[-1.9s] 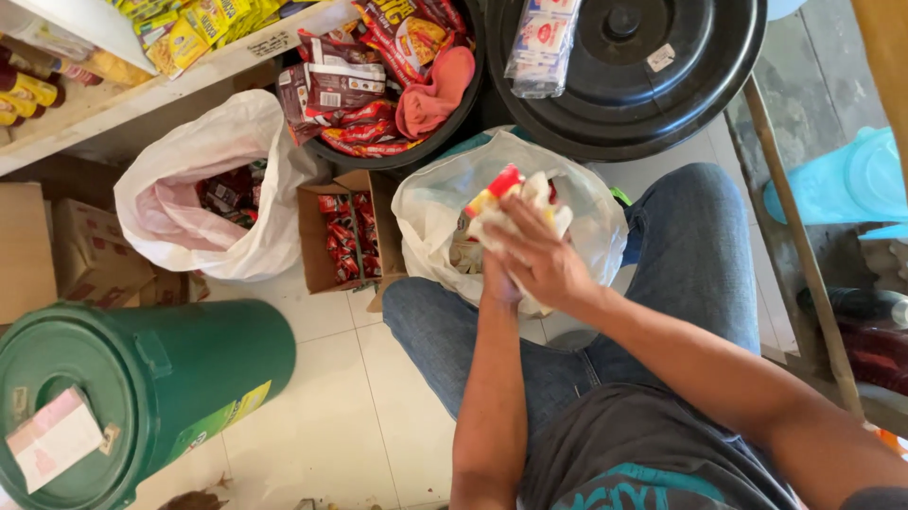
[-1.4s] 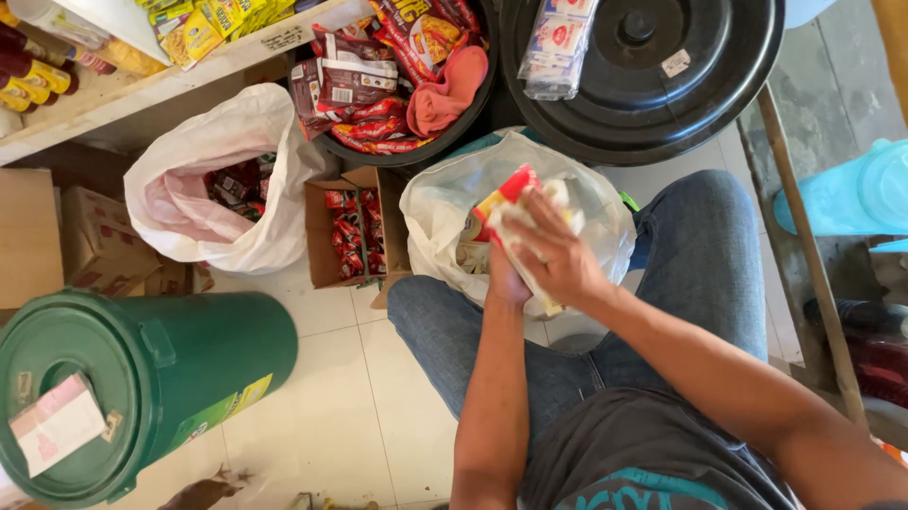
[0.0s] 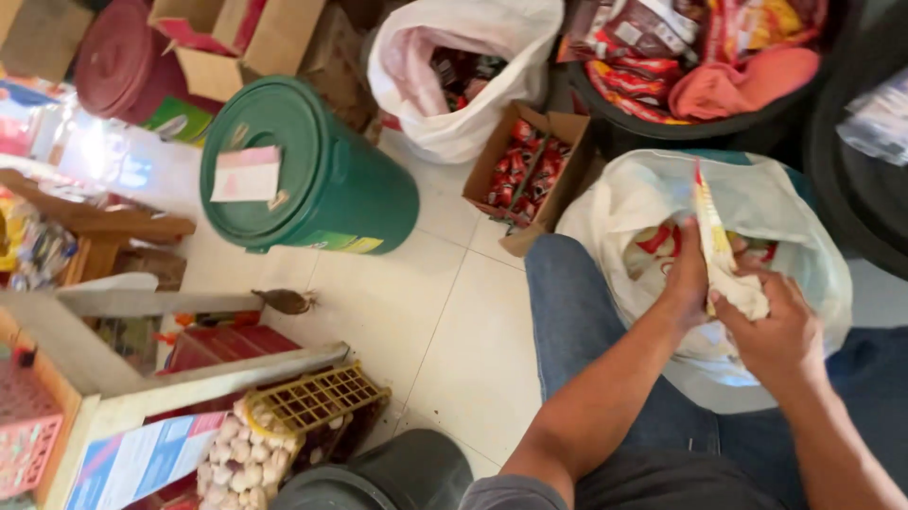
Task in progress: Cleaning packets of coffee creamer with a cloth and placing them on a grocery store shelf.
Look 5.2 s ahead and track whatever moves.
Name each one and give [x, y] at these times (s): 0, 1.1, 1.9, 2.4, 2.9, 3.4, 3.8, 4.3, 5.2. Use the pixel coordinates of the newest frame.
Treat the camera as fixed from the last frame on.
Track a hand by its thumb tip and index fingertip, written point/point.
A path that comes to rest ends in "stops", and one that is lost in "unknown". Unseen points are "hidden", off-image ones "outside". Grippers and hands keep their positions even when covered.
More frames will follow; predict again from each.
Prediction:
red and yellow Coffee-mate creamer pouch: [714, 244] [805, 260] [763, 239] [644, 249] [621, 260] [649, 273] [676, 259] [652, 280] [638, 290]
white cleaning cloth: [741, 295] [819, 274] [780, 291] [689, 293] [697, 282] [729, 281] [702, 289] [722, 276] [738, 274]
left hand: [682, 224]/[722, 235] [781, 245]/[833, 271] [740, 227]/[789, 234] [651, 247]/[701, 237] [630, 261]/[672, 254] [636, 271]/[662, 263] [650, 259]/[695, 246] [631, 270]/[662, 260] [619, 266]/[652, 263]
right hand: [717, 297]/[741, 277] [819, 293]/[825, 274] [779, 279]/[782, 265] [679, 303]/[678, 282] [676, 290]/[679, 265] [698, 284]/[708, 254] [677, 290]/[691, 257] [684, 286]/[686, 261] [704, 293]/[720, 261]

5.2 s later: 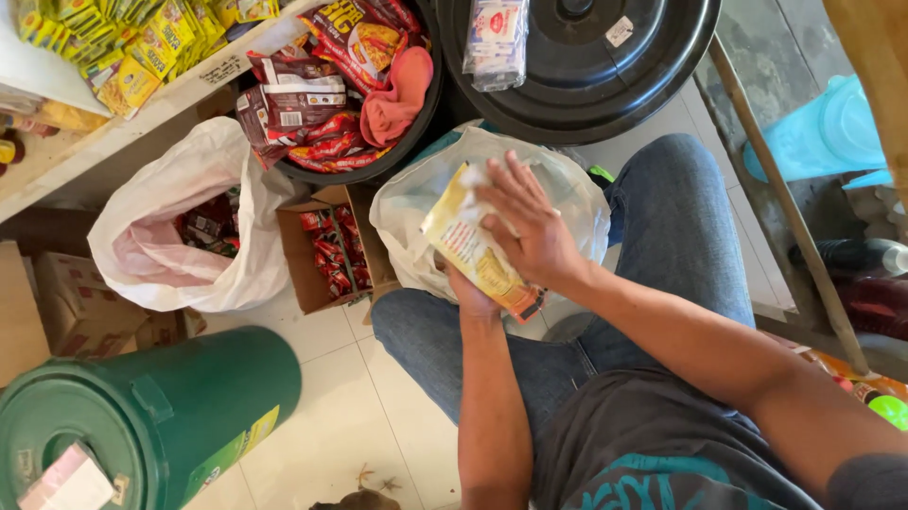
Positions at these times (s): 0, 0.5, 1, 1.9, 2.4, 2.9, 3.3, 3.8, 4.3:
red and yellow Coffee-mate creamer pouch: [480, 245] [458, 252] [454, 255] [466, 230] [489, 241] [499, 250] [501, 250] [523, 262] [531, 283]
white cleaning cloth: [494, 205] [492, 222] [501, 268] [488, 264] [499, 225] [499, 194] [498, 191] [508, 191] [559, 213]
left hand: [448, 243]/[473, 214] [419, 241]/[455, 194] [430, 233]/[456, 192] [458, 230]/[480, 198] [471, 225]/[499, 192] [464, 230]/[497, 197] [471, 225]/[499, 194] [469, 220]/[513, 201] [474, 213]/[532, 214]
right hand: [485, 240]/[471, 209] [491, 243]/[478, 216] [487, 260]/[475, 234] [478, 266]/[459, 242] [486, 236]/[473, 207] [491, 226]/[481, 197] [490, 223]/[483, 192] [502, 204]/[505, 174] [528, 215]/[535, 198]

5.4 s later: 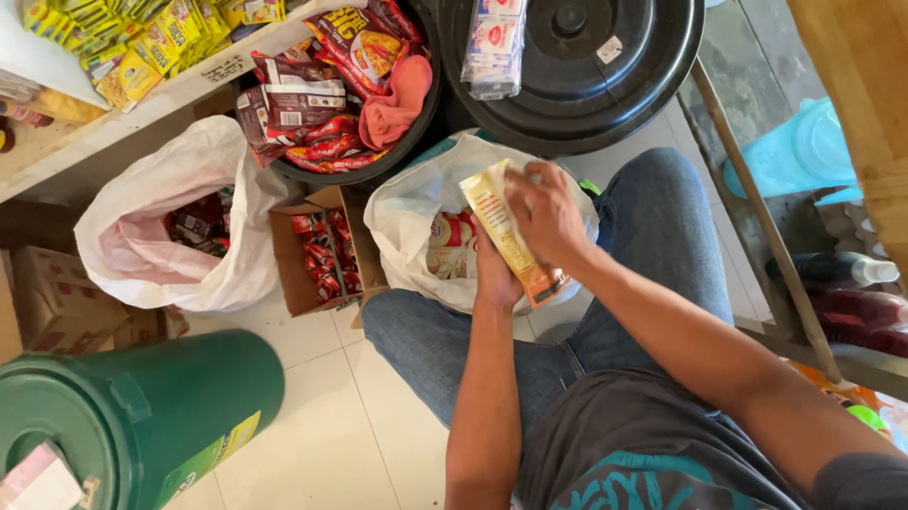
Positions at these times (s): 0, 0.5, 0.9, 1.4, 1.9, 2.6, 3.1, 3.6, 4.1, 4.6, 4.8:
red and yellow Coffee-mate creamer pouch: [511, 234] [498, 226] [494, 235] [472, 228] [463, 228] [474, 237] [475, 240] [501, 255] [446, 215] [418, 223] [406, 232]
white cleaning cloth: [528, 191] [520, 202] [509, 199] [505, 243] [502, 258] [497, 204] [491, 212] [471, 191] [473, 224] [489, 288] [514, 245]
left hand: [473, 218]/[508, 195] [456, 222]/[495, 190] [444, 232]/[483, 195] [440, 227]/[478, 190] [432, 227]/[466, 185] [446, 234]/[471, 202] [449, 232]/[467, 206] [483, 215]/[510, 200] [450, 219]/[470, 201] [407, 227]/[438, 199] [377, 246]/[405, 200]
right hand: [508, 200]/[501, 178] [505, 209]/[508, 191] [506, 212]/[507, 194] [495, 246]/[490, 226] [488, 252]/[482, 233] [494, 221]/[492, 200] [491, 227]/[491, 206] [469, 193]/[469, 177] [470, 224]/[468, 211] [476, 271]/[466, 259] [493, 231]/[490, 217]

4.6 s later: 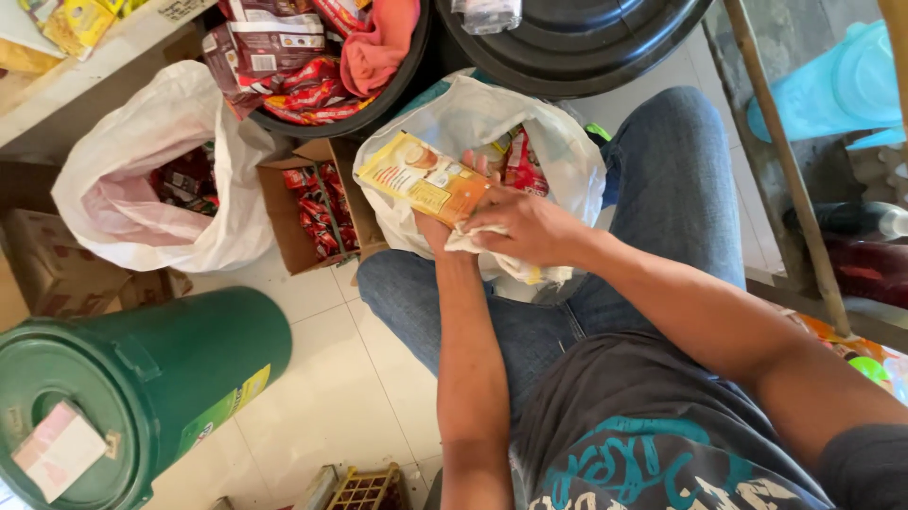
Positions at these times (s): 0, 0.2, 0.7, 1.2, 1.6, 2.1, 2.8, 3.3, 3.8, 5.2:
red and yellow Coffee-mate creamer pouch: [423, 180] [409, 190] [402, 196] [392, 199] [401, 202] [394, 197] [390, 202] [397, 199] [384, 189] [415, 178]
white cleaning cloth: [497, 251] [524, 205] [481, 245] [488, 245] [494, 230] [490, 234] [488, 237] [476, 259] [499, 230] [527, 192]
left hand: [411, 184]/[444, 154] [378, 204]/[408, 155] [390, 198]/[403, 164] [389, 206]/[406, 163] [394, 207]/[419, 164] [390, 206]/[404, 160] [409, 200]/[420, 161] [404, 198]/[418, 160] [410, 202]/[407, 151] [400, 201]/[422, 150]
right hand: [483, 234]/[472, 220] [503, 190]/[499, 175] [462, 220]/[455, 202] [468, 214]/[459, 199] [472, 194]/[463, 188] [475, 212]/[469, 208] [468, 210]/[463, 197] [462, 246]/[450, 229] [492, 209]/[488, 202] [508, 178]/[508, 166]

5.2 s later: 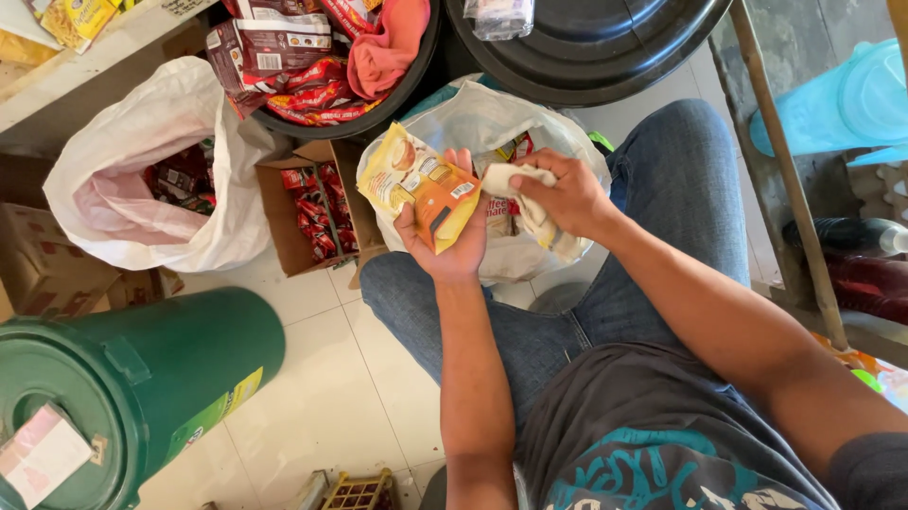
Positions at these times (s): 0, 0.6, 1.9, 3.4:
red and yellow Coffee-mate creamer pouch: [418, 184] [406, 191] [466, 159] [567, 161]
white cleaning cloth: [531, 201] [494, 230] [507, 160] [599, 222]
left hand: [404, 207]/[426, 156] [421, 203]/[430, 155] [501, 209]/[498, 188] [579, 244]/[550, 190]
right hand: [512, 187]/[512, 174] [484, 233]/[468, 207] [504, 174]/[499, 152] [608, 89]/[580, 98]

